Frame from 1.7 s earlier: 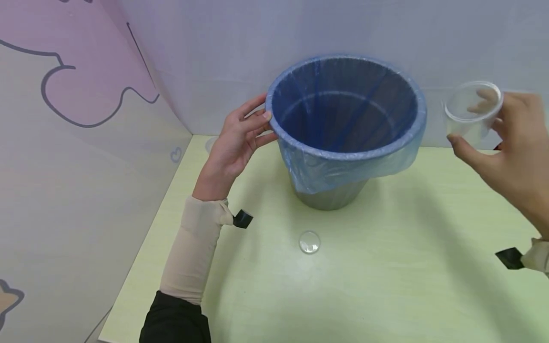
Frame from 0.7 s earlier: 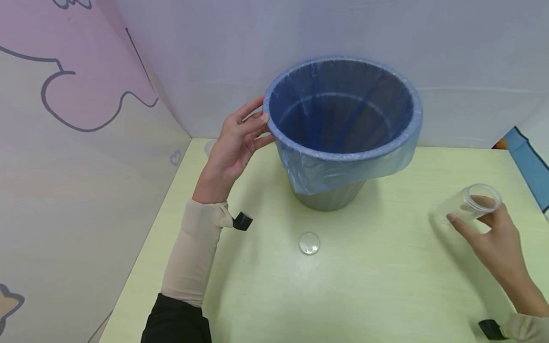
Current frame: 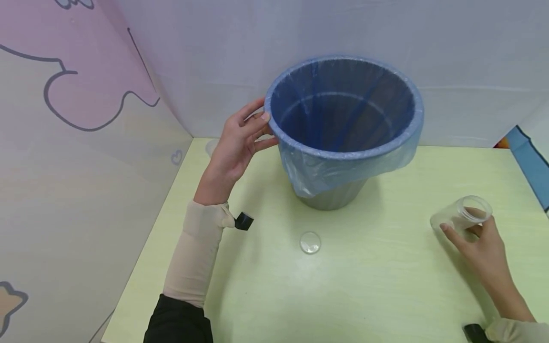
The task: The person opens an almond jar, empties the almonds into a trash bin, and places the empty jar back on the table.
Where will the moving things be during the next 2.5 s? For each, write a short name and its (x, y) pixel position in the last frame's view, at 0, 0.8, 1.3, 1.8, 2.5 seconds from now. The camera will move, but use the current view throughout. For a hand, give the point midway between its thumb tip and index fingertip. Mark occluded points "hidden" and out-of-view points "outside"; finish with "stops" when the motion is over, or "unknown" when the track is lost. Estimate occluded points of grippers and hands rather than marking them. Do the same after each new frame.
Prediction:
left hand: (268, 107) (239, 137) (223, 152) (215, 156) (214, 159)
right hand: (455, 215) (456, 223) (458, 230) (455, 239) (429, 248)

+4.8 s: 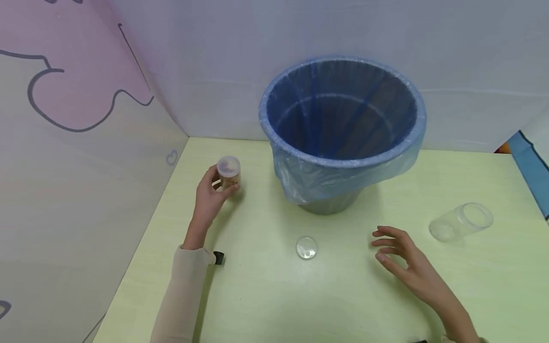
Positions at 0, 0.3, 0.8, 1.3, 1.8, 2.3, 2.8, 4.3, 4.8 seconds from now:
clear jar of almonds: (230, 175) (237, 183) (252, 193) (262, 198) (279, 211) (294, 218) (314, 225) (324, 236) (322, 238)
translucent almond jar lid: (228, 167) (237, 175) (255, 186) (272, 190) (292, 205) (309, 214) (332, 223) (344, 233) (343, 238)
left hand: (232, 175) (238, 183) (255, 193) (267, 200) (283, 213) (299, 222) (318, 229) (330, 238) (328, 242)
right hand: (377, 243) (372, 240) (365, 240) (352, 236) (342, 236) (342, 230) (341, 224) (337, 230) (337, 236)

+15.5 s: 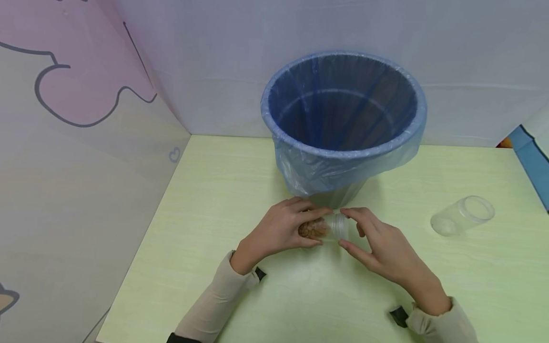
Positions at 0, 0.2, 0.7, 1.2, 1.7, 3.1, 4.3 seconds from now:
clear jar of almonds: (322, 227) (321, 227) (321, 226) (321, 224) (319, 225) (285, 208) (268, 171)
translucent almond jar lid: (343, 227) (342, 227) (343, 226) (347, 223) (350, 232) (348, 247) (349, 247)
left hand: (325, 229) (324, 228) (323, 228) (324, 227) (323, 227) (288, 212) (274, 172)
right hand: (340, 228) (341, 228) (341, 225) (347, 221) (347, 233) (349, 248) (401, 193)

